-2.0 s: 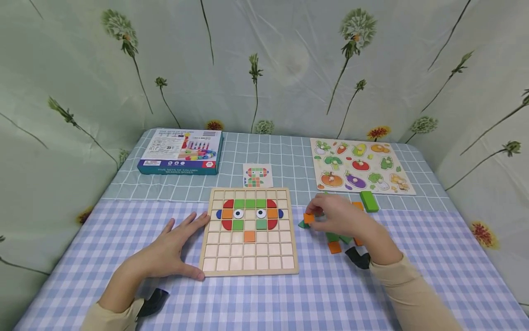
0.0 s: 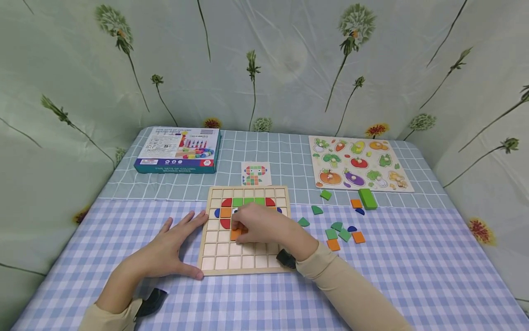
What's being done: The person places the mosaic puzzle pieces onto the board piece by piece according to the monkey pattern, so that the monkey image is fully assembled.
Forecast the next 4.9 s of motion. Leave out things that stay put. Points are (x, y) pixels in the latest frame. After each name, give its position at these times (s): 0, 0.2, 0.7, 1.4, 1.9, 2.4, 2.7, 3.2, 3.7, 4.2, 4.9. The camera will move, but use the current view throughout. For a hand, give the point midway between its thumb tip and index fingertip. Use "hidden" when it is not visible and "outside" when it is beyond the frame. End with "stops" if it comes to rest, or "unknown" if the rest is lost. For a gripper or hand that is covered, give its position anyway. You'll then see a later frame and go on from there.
mint green square tile: (331, 234) (331, 234) (331, 234) (331, 234) (331, 234) (331, 233) (331, 232) (331, 233) (329, 231) (298, 226) (249, 236)
right hand: (231, 240) (232, 241) (232, 240) (296, 222) (328, 230) (329, 235) (329, 234) (331, 236) (326, 236) (296, 232) (246, 240)

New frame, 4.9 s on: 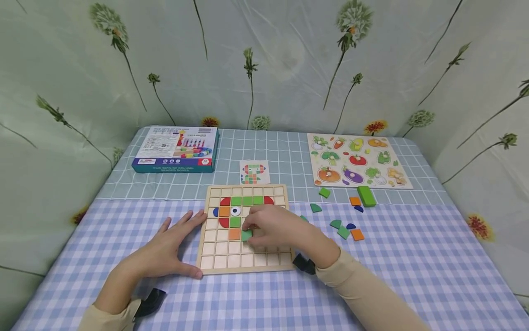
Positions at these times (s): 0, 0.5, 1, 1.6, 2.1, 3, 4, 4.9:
mint green square tile: (247, 234) (237, 244) stops
right hand: (244, 239) (232, 248) (230, 252) (230, 253) (241, 237) (247, 234) (327, 246) (320, 249)

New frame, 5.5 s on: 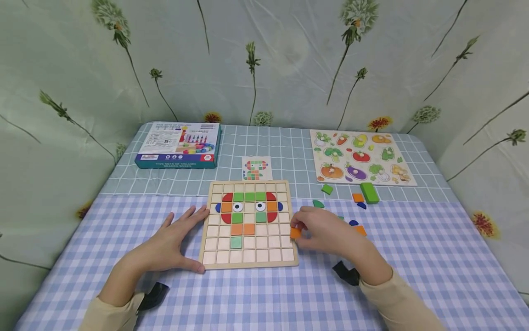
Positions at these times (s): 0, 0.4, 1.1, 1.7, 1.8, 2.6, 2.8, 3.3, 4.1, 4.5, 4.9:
orange square tile: (295, 234) (269, 236) (250, 242) stops
orange square tile: (361, 230) (361, 230) (361, 230) (361, 230) (361, 230) (360, 230) (360, 230) (360, 231) (360, 233) (346, 228) (302, 239)
right hand: (294, 238) (265, 239) (248, 245) (246, 246) (246, 246) (296, 232) (322, 227) (355, 235) (360, 238) (344, 235) (301, 243)

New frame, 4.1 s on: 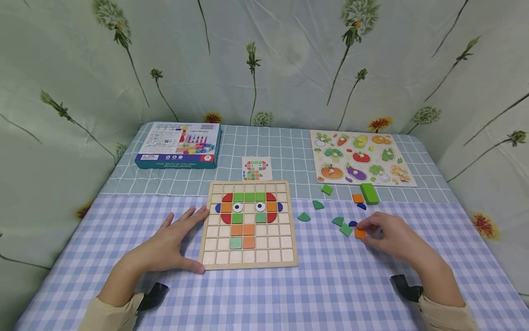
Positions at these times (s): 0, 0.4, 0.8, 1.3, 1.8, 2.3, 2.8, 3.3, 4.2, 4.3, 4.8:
orange square tile: (360, 234) (346, 229) (302, 239) (267, 249) (251, 255) stops
right hand: (360, 239) (344, 235) (301, 244) (265, 251) (248, 259) (246, 261) (245, 264) (245, 262) (318, 222) (329, 221) (346, 235)

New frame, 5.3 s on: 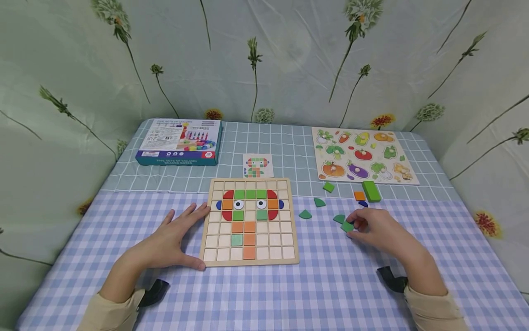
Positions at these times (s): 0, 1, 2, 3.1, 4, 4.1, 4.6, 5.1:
mint green square tile: (348, 226) (325, 228) (257, 240) (238, 253) stops
right hand: (346, 234) (323, 234) (257, 244) (236, 258) (235, 259) (235, 259) (246, 243) (303, 198)

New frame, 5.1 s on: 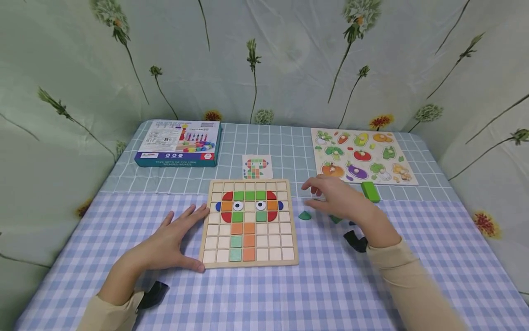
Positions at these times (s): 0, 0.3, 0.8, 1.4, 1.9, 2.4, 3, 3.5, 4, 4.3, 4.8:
bright green square tile: (328, 188) (328, 188) (328, 188) (328, 188) (328, 187) (327, 187) (323, 188) (291, 195) (248, 219) (230, 236) (224, 242)
right hand: (302, 199) (326, 190) (332, 191) (331, 192) (329, 192) (326, 191) (324, 191) (291, 198) (247, 222) (228, 238) (220, 246)

